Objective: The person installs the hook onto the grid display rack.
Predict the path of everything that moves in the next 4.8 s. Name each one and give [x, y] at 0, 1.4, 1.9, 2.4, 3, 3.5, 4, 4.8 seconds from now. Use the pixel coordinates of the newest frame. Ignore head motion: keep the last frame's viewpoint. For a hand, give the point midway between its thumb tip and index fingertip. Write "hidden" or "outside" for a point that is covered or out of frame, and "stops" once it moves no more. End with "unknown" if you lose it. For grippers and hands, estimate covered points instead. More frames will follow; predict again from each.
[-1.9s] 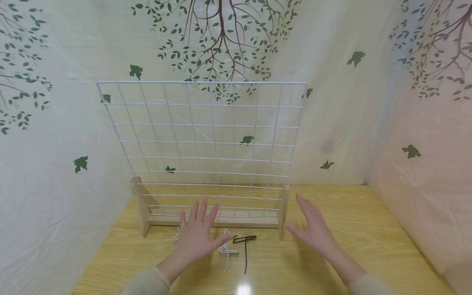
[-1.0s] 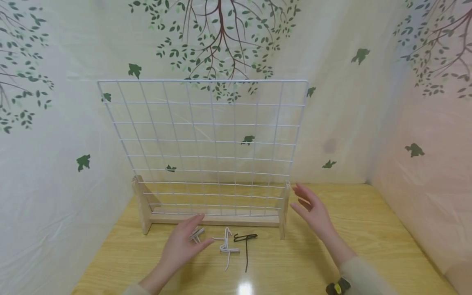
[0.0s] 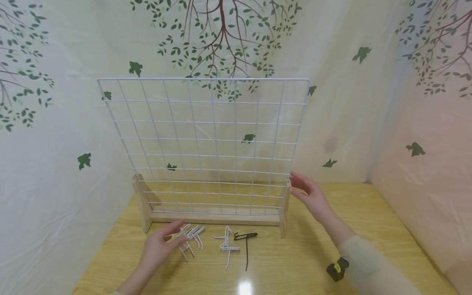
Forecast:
white metal hook: [186, 250] [186, 250] [186, 250] [187, 249] [187, 248] [187, 247] [189, 241] [187, 233]
left hand: [187, 228] [178, 239] [185, 240] [186, 241] [186, 242] [184, 240] [186, 236] [182, 229]

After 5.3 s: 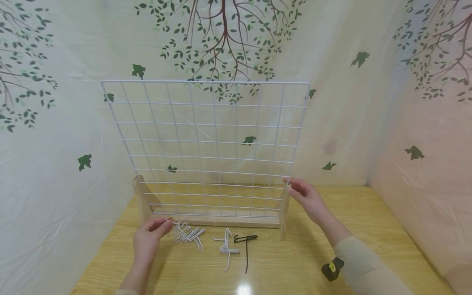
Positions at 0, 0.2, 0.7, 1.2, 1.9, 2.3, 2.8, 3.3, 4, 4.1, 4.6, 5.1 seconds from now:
white metal hook: [181, 227] [172, 221] [162, 208] [156, 196] [149, 183] [147, 174] [145, 167] [146, 161] [150, 160] [150, 161] [152, 162] [153, 165]
left hand: [171, 221] [166, 216] [155, 206] [149, 192] [140, 179] [137, 172] [136, 163] [138, 159] [142, 158] [143, 159] [146, 164] [147, 168]

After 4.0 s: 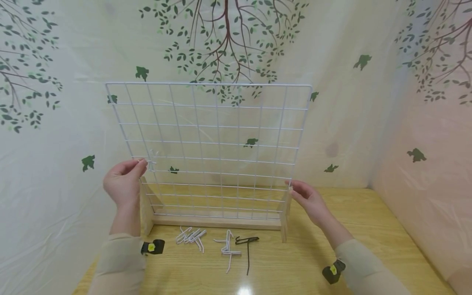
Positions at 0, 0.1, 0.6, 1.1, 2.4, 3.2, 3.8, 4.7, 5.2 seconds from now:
left hand: [144, 160] [145, 160] [148, 165] [149, 169] [171, 201] [178, 211] [177, 215] [178, 223] [182, 227]

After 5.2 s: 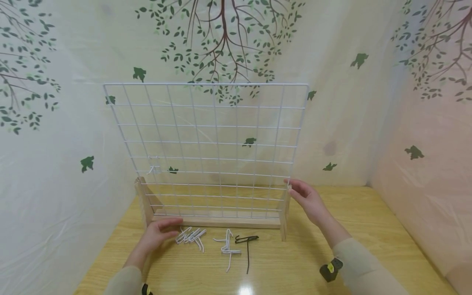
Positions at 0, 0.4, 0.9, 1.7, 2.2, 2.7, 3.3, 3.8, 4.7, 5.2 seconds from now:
left hand: [181, 227] [183, 231] [180, 231] [183, 236] [181, 238] [182, 238] [182, 238] [180, 240] [180, 237] [176, 238]

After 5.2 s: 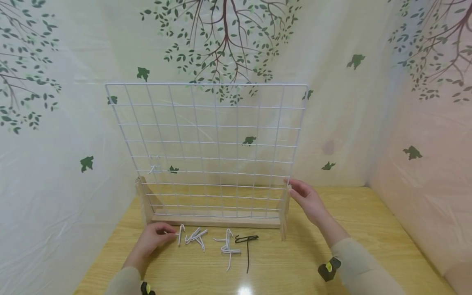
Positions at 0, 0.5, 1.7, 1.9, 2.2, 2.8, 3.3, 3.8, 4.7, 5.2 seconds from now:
white metal hook: [181, 234] [181, 230] [188, 213] [189, 209] [189, 203] [187, 194] [184, 185] [179, 180] [173, 167] [174, 160]
left hand: [177, 233] [177, 227] [183, 210] [183, 208] [183, 202] [181, 191] [178, 184] [173, 179] [169, 164] [170, 157]

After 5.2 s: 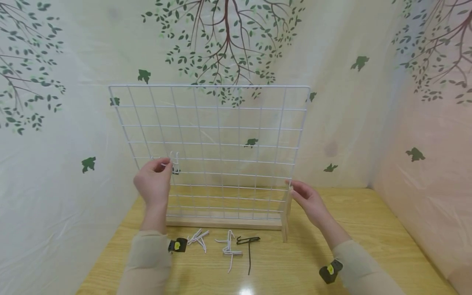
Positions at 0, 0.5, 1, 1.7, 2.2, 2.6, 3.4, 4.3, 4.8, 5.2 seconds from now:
left hand: [169, 161] [171, 164] [171, 169] [174, 173] [181, 186] [189, 197] [204, 211] [220, 223] [224, 229] [226, 235]

